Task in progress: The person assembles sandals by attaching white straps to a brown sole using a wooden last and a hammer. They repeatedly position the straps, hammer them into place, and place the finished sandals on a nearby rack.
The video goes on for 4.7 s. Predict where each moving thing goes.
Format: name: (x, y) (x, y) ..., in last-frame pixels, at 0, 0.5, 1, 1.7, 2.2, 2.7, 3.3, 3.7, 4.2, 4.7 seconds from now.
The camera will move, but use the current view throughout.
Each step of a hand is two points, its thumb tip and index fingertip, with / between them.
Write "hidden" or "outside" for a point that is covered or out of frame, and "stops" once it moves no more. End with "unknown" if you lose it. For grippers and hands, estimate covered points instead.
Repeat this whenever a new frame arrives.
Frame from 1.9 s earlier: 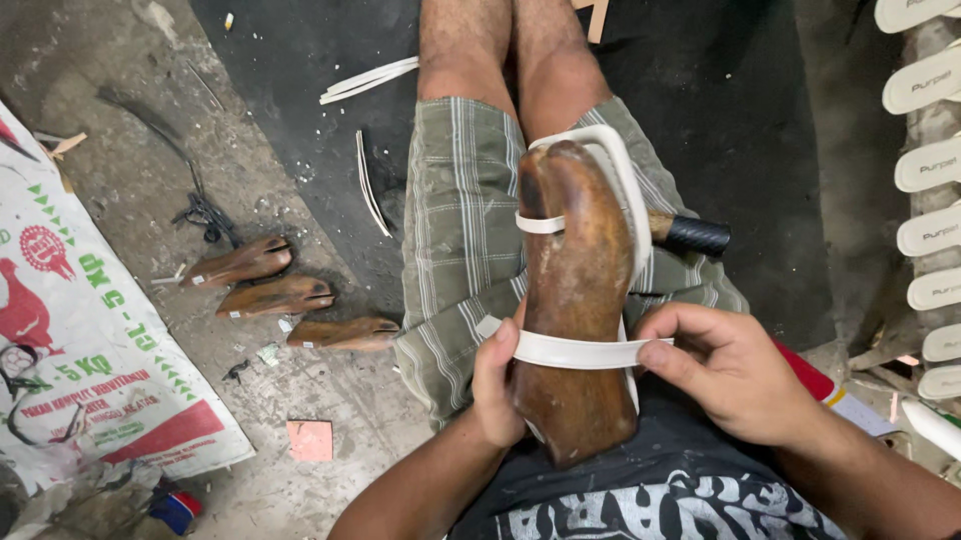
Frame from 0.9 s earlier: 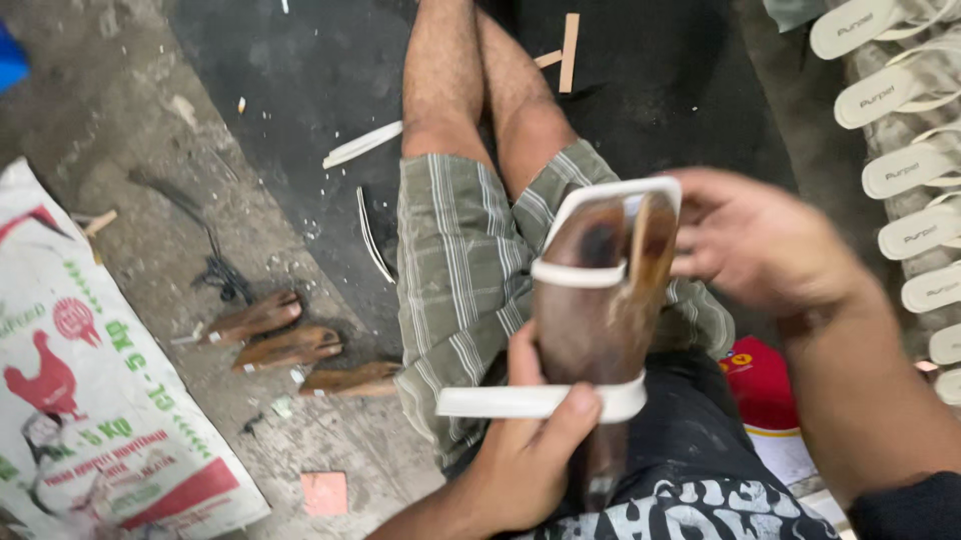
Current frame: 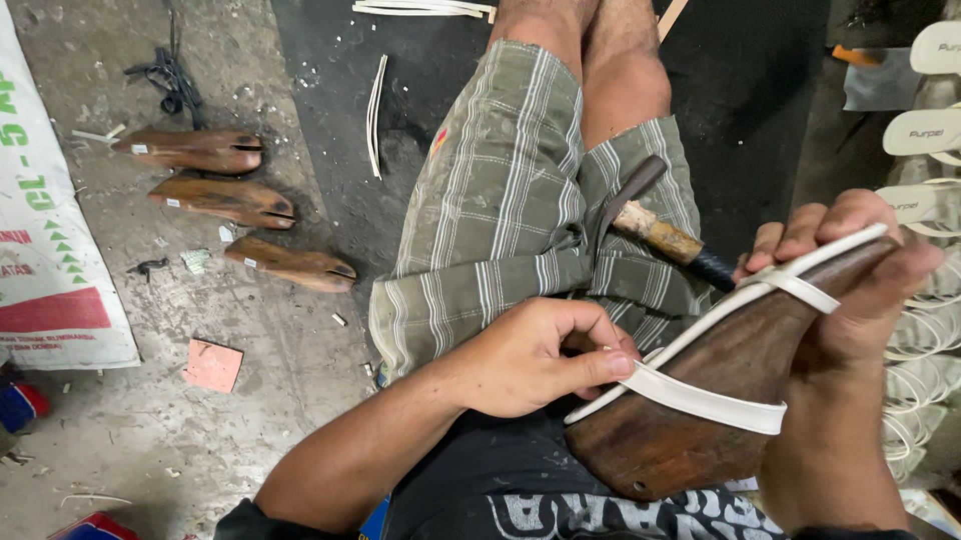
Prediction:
brown wooden shoe last: (721, 382) (740, 452) (714, 288) (619, 309) (672, 345) (714, 344) (640, 321) (603, 295) (619, 304) (641, 317)
white sandal with tan underside: (721, 318) (740, 400) (709, 269) (565, 275) (641, 301) (691, 294) (615, 246) (594, 154) (615, 150) (635, 163)
wide white strap: (706, 402) (684, 450) (676, 301) (608, 374) (662, 398) (681, 395) (648, 362) (598, 326) (620, 336) (646, 359)
thin white strap: (372, 117) (372, 117) (368, 86) (837, 97) (808, 143) (786, 178) (857, 94) (918, 258) (905, 316) (719, 262)
thin white strap: (372, 117) (372, 117) (374, 91) (797, 116) outside outside (371, 77) stops
thin white strap: (372, 117) (372, 117) (374, 91) (796, 116) outside outside (394, 41) stops
left hand: (622, 366)/(619, 371) (658, 412)/(725, 338) (384, 137)/(377, 110) (622, 113)/(624, 72) (542, 56)/(514, 28) outside (687, 337)/(631, 204) (619, 278)/(602, 205) (645, 289)/(604, 200) (708, 312)/(634, 203)
right hand: (935, 267)/(830, 265) (885, 353)/(877, 336) (774, 159)/(765, 142) (699, 141)/(684, 93) (822, 167)/(785, 78) (889, 146)/(834, 175) (829, 117)/(793, 90) (933, 254)/(901, 244) (821, 305)/(852, 293) (725, 313)/(731, 306)

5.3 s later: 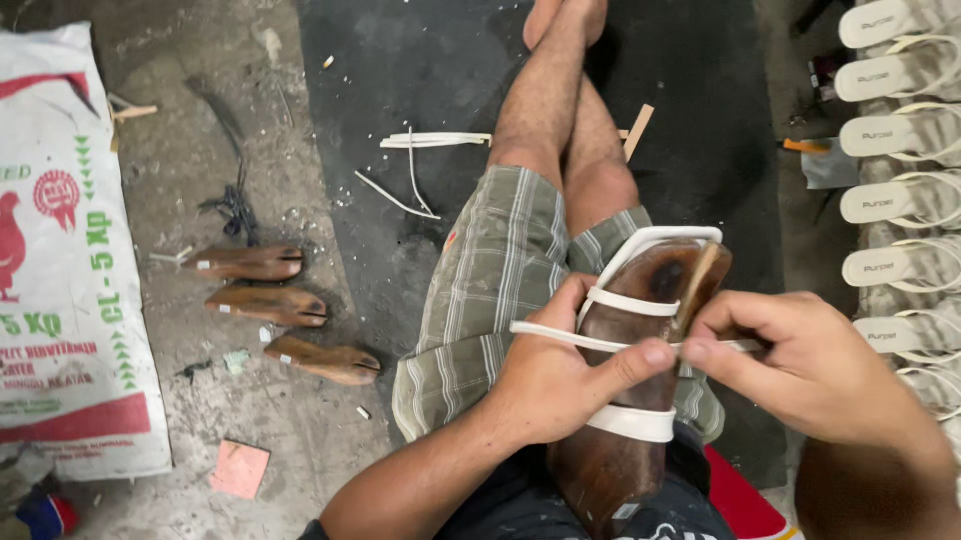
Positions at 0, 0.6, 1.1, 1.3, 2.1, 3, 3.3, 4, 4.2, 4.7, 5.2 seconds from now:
brown wooden shoe last: (628, 382) (586, 367) (555, 426) (549, 436) (627, 383) (675, 392) (675, 394) (752, 372) (740, 350) (699, 317) (616, 375)
white sandal with tan underside: (613, 270) (648, 285) (610, 367) (603, 378) (600, 267) (641, 349) (641, 351) (728, 351) (719, 332) (674, 301) (581, 320)
wide white strap: (631, 424) (577, 417) (548, 481) (542, 488) (625, 442) (673, 416) (673, 423) (705, 415) (692, 391) (650, 369) (606, 427)
thin white strap: (631, 348) (578, 336) (555, 410) (551, 420) (596, 362) (677, 341) (678, 346) (773, 347) (756, 322) (703, 301) (614, 360)
thin white strap: (395, 199) (395, 199) (395, 199) (395, 199) (395, 199) (395, 199) (395, 199) (395, 199) (395, 199) (402, 135) (626, 227)
thin white strap: (411, 171) (411, 171) (411, 171) (411, 171) (411, 171) (411, 171) (411, 171) (411, 171) (411, 171) (400, 134) (510, 266)
left hand: (657, 358)/(613, 295) (550, 313)/(574, 283) (500, 377)/(539, 330) (492, 385)/(531, 336) (604, 349)/(608, 317) (622, 312)/(633, 319) (623, 320)/(631, 325) (611, 264)/(634, 247) (437, 155)/(428, 151) (424, 163)/(415, 157) (506, 281)/(494, 258)
right hand: (705, 355)/(705, 351) (660, 344)/(658, 326) (664, 406)/(658, 394) (663, 411)/(658, 397) (671, 350)/(625, 312) (773, 224)/(727, 250) (774, 234)/(730, 265) (846, 275)/(825, 275) (821, 240)/(804, 249) (775, 196)/(734, 225) (672, 212)/(627, 209)

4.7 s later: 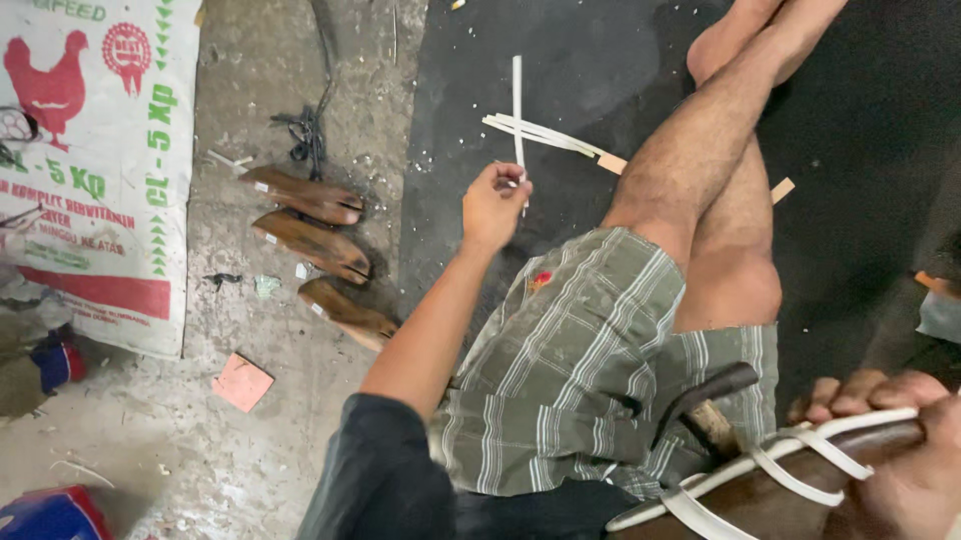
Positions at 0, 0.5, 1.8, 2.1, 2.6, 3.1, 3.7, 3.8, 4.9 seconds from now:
brown wooden shoe last: (781, 495) outside outside outside outside (612, 533) outside outside outside
white sandal with tan underside: (758, 462) (686, 519) (732, 477) (708, 465) (725, 462) (688, 512) outside outside outside
wide white strap: (703, 519) outside outside outside outside outside outside outside outside
thin white strap: (793, 480) outside outside outside outside (632, 510) outside outside outside
thin white strap: (518, 135) (774, 422) outside outside outside (590, 521) outside outside outside
thin white strap: (518, 135) (619, 405) (619, 405) (619, 405) (619, 405) (619, 405) (619, 405) (619, 405) hidden
left hand: (535, 183)/(525, 171) (616, 438)/(615, 410) outside/(690, 499) outside/(684, 491) outside/(690, 488) (581, 516)/(629, 457) outside/(639, 527) outside/(620, 492) outside
right hand: (939, 417)/(872, 424) (863, 473)/(798, 426) outside outside outside outside outside outside outside

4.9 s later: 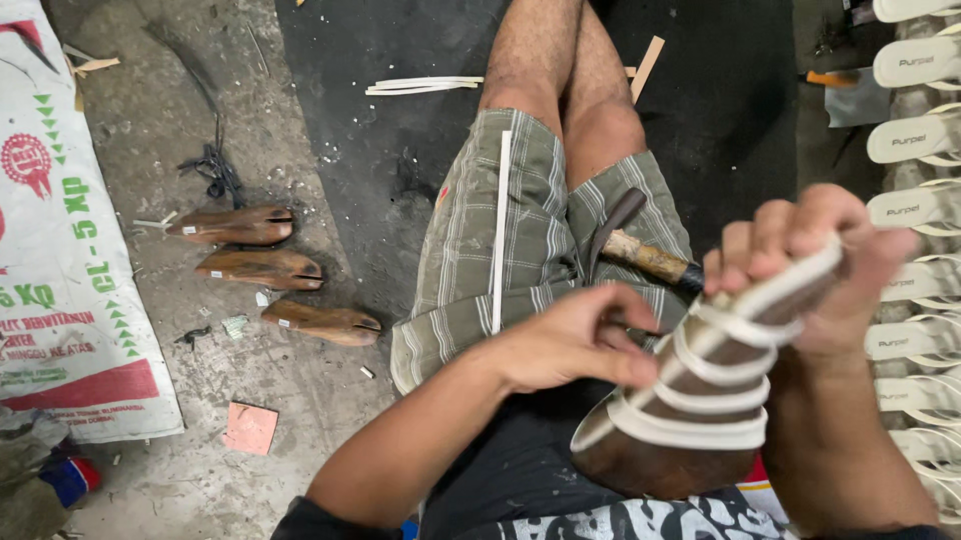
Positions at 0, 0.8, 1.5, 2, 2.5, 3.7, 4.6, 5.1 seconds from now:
brown wooden shoe last: (706, 390) (300, 248) (589, 207) (606, 199) stops
white sandal with tan underside: (683, 353) (196, 231) (600, 171) (619, 165) (627, 171) stops
wide white strap: (688, 432) (298, 242) (498, 182) (600, 152) stops
thin white strap: (718, 372) (189, 186) hidden hidden hidden hidden hidden hidden
thin white strap: (706, 402) (244, 208) hidden hidden hidden hidden hidden hidden
thin white strap: hidden (407, 104) (390, 52) stops
wooden-handled hammer: (643, 255) (643, 255) (750, 287) (679, 221) (726, 210) (704, 241) (722, 206) (857, 160)
left hand: (650, 369)/(665, 341) (212, 247)/(255, 180) (586, 184)/(554, 141) (570, 139)/(548, 127) (575, 141)/(553, 131) (576, 137)/(555, 127) (578, 147)/(557, 135) (576, 138)/(553, 127)
right hand: (908, 244)/(799, 268) (442, 219)/(444, 196) (750, 328)/(750, 305) (661, 269)/(653, 264) (714, 244)/(665, 266) (678, 244)/(641, 270) (795, 216)/(738, 246) (848, 181)/(776, 219)

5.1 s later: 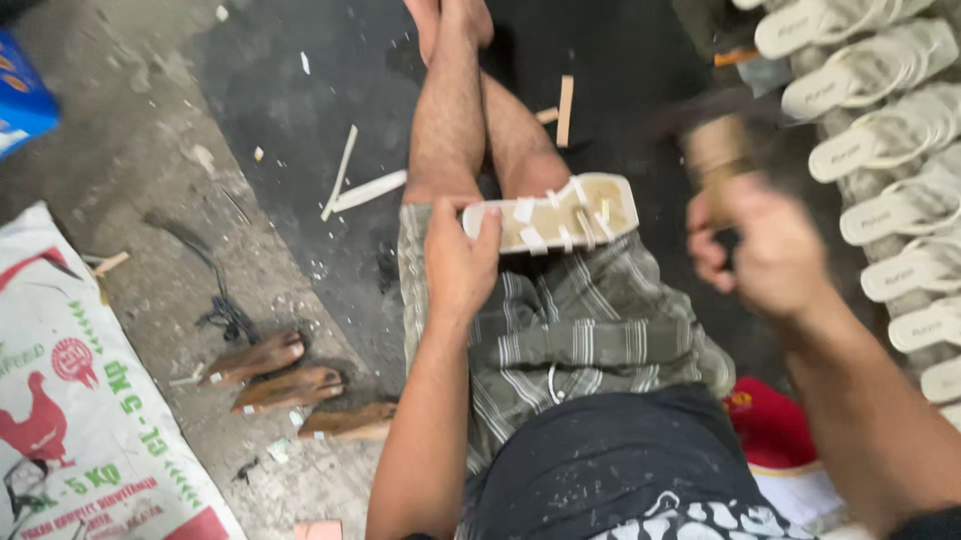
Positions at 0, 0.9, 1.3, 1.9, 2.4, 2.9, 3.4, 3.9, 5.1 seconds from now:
brown wooden shoe last: (544, 252) (538, 256) (543, 251) (528, 263) (474, 398) (517, 416) (558, 279) (559, 270) (641, 138)
white sandal with tan underside: (548, 219) (543, 220) (547, 216) (541, 225) (498, 339) (521, 324) (520, 261) (509, 263) (562, 214)
wide white strap: (522, 212) (520, 208) (519, 204) (515, 212) (468, 321) (504, 312) (497, 243) (502, 243) (614, 315)
thin white strap: hidden hidden hidden hidden (542, 315) (575, 298) (555, 232) hidden (588, 292)
thin white strap: hidden hidden hidden hidden (504, 319) (538, 306) (527, 237) (530, 238) (602, 304)
wooden-handled hammer: (718, 162) (637, 243) (685, 209) (679, 221) stops
flat tan strip: (565, 111) (565, 111) (565, 111) (565, 111) (565, 111) (594, 87) (550, 285) (528, 263) hidden
left hand: (492, 209)/(472, 204) (488, 200)/(470, 195) (487, 197)/(468, 192) (478, 214)/(459, 205) (400, 339)/(384, 317) (436, 328)/(418, 312) (452, 250)/(440, 235) (491, 258)/(444, 230) (476, 291)/(493, 266)
right hand: (721, 179)/(682, 225) (678, 246)/(648, 281) (700, 219)/(664, 256) (703, 223)/(673, 262) (649, 187)/(665, 184) (579, 109)/(592, 108) (614, 281)/(606, 273) (551, 265)/(557, 248) (609, 307)/(597, 261)

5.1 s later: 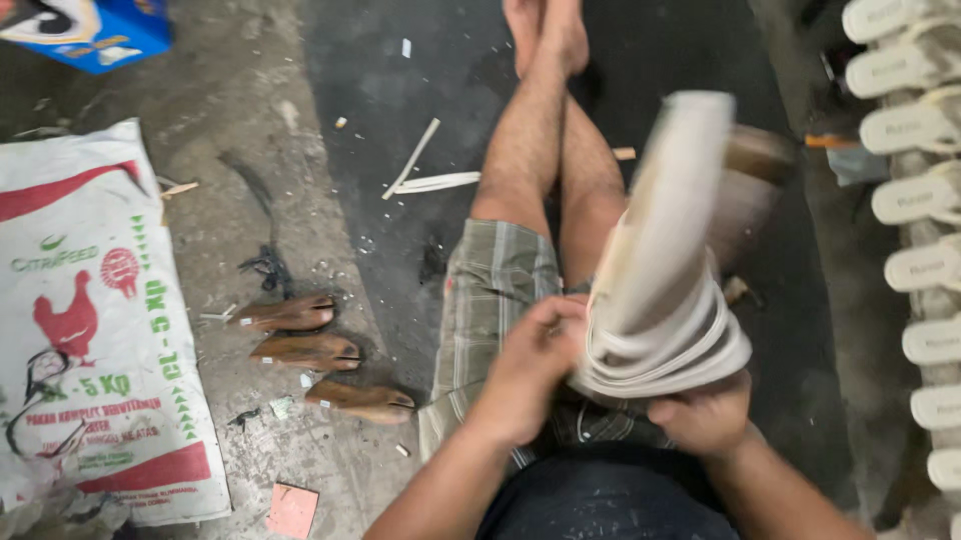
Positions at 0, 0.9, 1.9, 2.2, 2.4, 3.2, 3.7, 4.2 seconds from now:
brown wooden shoe last: (728, 202) (601, 358) hidden hidden hidden hidden (280, 380) hidden
white sandal with tan underside: (653, 262) (395, 217) hidden hidden hidden hidden hidden hidden
wide white strap: (683, 375) (432, 262) hidden hidden hidden hidden hidden hidden
thin white strap: (661, 345) (387, 201) hidden hidden hidden hidden hidden hidden
thin white strap: (673, 361) (408, 231) hidden hidden hidden hidden hidden hidden
thin white strap: (411, 158) (411, 158) (411, 158) (411, 158) (411, 158) (411, 158) (411, 158) (433, 156)
left hand: (551, 316)/(567, 294) (293, 215)/(427, 163) outside outside outside (303, 432)/(292, 433) (359, 295)/(349, 287) (416, 171)/(411, 160)
right hand: (677, 366)/(672, 316) (648, 414)/(634, 348) unknown

